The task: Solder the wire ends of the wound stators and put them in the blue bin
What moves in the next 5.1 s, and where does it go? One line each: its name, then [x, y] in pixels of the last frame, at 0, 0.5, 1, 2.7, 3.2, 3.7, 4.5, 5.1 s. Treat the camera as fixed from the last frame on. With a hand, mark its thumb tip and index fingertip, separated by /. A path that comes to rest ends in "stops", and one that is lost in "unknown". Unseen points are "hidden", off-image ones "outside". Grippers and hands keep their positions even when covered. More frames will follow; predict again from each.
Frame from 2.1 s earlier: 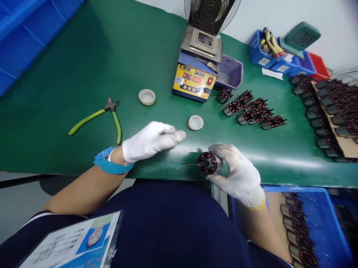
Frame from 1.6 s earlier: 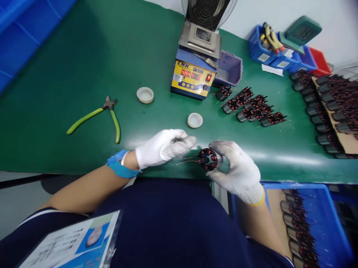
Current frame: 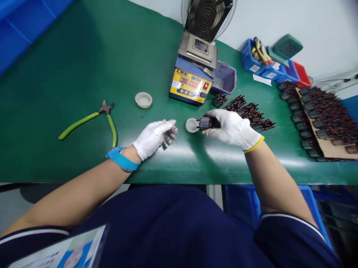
copper-wound stator: [206, 124] [201, 120] [225, 25] [310, 184] [281, 194] hidden hidden hidden
copper-wound stator: [238, 120] [238, 120] [238, 120] [238, 120] [238, 120] [238, 120] [179, 154] [181, 149]
left hand: [176, 122]/[174, 131] [173, 120]/[174, 124] [182, 124]/[180, 126] [185, 133]/[178, 128] unknown
right hand: [206, 132]/[206, 117] [200, 119]/[204, 121] [229, 12]/[235, 19] [313, 183]/[316, 175] [273, 190]/[279, 197] [281, 167]/[306, 163] [191, 171]/[195, 155] [194, 141]/[196, 145]

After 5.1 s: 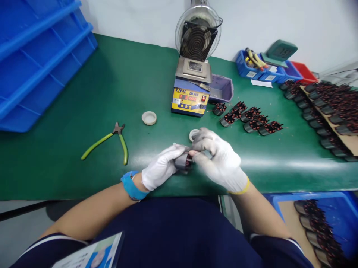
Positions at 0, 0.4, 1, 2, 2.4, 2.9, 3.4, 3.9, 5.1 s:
copper-wound stator: [183, 161] [186, 163] [188, 156] [209, 171] [208, 170] [210, 165] [216, 140] [214, 131] [210, 41]
left hand: [182, 144]/[181, 153] [187, 145]/[192, 164] [193, 159]/[193, 149] [183, 168]/[176, 174] [194, 172]/[179, 177] [191, 161]/[184, 164] [184, 137]/[177, 144] [182, 137]/[179, 141] [184, 138]/[183, 136]
right hand: [191, 153]/[193, 157] [193, 163]/[190, 165] [229, 161]/[229, 165] [208, 176]/[207, 157] [205, 178]/[206, 158] [203, 172]/[210, 154] [208, 146]/[211, 134] [210, 137]/[209, 123] [202, 51]/[210, 40]

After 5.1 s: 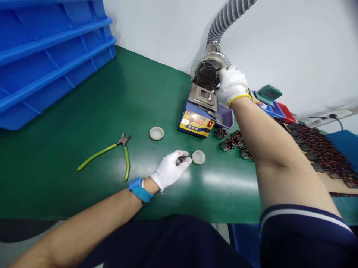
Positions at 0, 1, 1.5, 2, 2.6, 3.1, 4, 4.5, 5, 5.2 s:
copper-wound stator: [220, 77] [282, 155] [298, 239] [285, 229] hidden hidden hidden hidden hidden hidden
copper-wound stator: [227, 145] [227, 145] [227, 145] [227, 145] [227, 143] [202, 183] [190, 174] [189, 188] [192, 179] [181, 170]
right hand: [215, 86]/[222, 79] [291, 161]/[292, 144] [282, 232]/[293, 244] [277, 227]/[284, 229] [229, 156]/[233, 145] [208, 197]/[213, 190] [208, 183]/[206, 184] [199, 192]/[198, 189] [215, 190]/[213, 193] [224, 183]/[221, 186]

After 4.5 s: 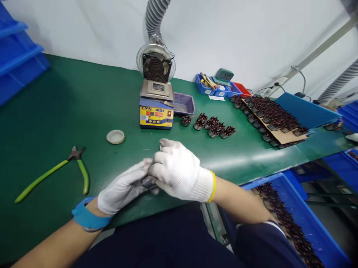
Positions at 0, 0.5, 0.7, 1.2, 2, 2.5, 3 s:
copper-wound stator: [150, 179] [149, 169] [139, 165] [154, 178] [174, 183] [184, 150] [182, 146]
left hand: [147, 165]/[147, 167] [159, 174]/[153, 162] [152, 171]/[132, 152] [144, 163]/[154, 157] [149, 177]/[137, 186] [158, 156]/[153, 168] [162, 165]/[159, 170]
right hand: [148, 178]/[152, 176] [162, 171]/[164, 175] [178, 163]/[178, 167] [145, 187]/[150, 164] [169, 195]/[169, 172] [182, 157]/[181, 143] [175, 155]/[178, 144]

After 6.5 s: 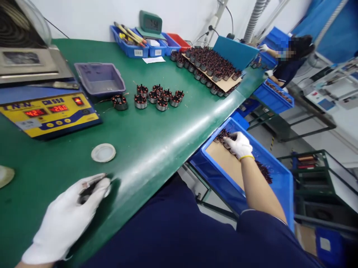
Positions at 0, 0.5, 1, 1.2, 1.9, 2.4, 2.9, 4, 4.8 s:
copper-wound stator: [232, 138] [223, 143] hidden hidden hidden hidden hidden hidden hidden
copper-wound stator: [162, 103] [162, 103] [163, 105] [164, 120] [132, 178] [70, 203] [52, 219] [101, 207] [113, 185]
copper-wound stator: [153, 96] [153, 96] [153, 96] [158, 110] [152, 123] stops
left hand: [108, 182]/[105, 180] [107, 181]/[103, 179] [103, 182]/[104, 177] [98, 184]/[102, 178] [93, 176]/[120, 185] [53, 189]/[77, 198] [27, 190]/[70, 203] [103, 226]/[63, 175] [81, 210]/[79, 218]
right hand: [224, 137]/[230, 137] [218, 143]/[226, 141] [159, 111]/[162, 104] [160, 124]/[164, 120] [131, 191]/[130, 177] [83, 191]/[75, 196] [21, 236]/[61, 219] [107, 213]/[79, 202] [120, 190]/[102, 177]

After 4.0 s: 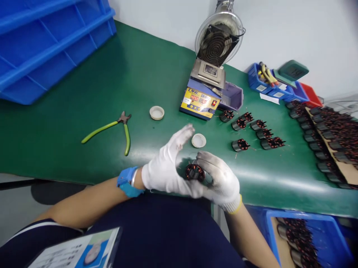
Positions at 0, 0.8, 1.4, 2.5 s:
copper-wound stator: [195, 174] [208, 168] [211, 169] [214, 142]
left hand: [202, 191]/[200, 140] [194, 167]/[186, 169] [178, 138]/[177, 141] [185, 134]/[180, 140]
right hand: [193, 180]/[194, 161] [205, 175]/[211, 158] [204, 177]/[213, 158] [213, 151]/[214, 137]

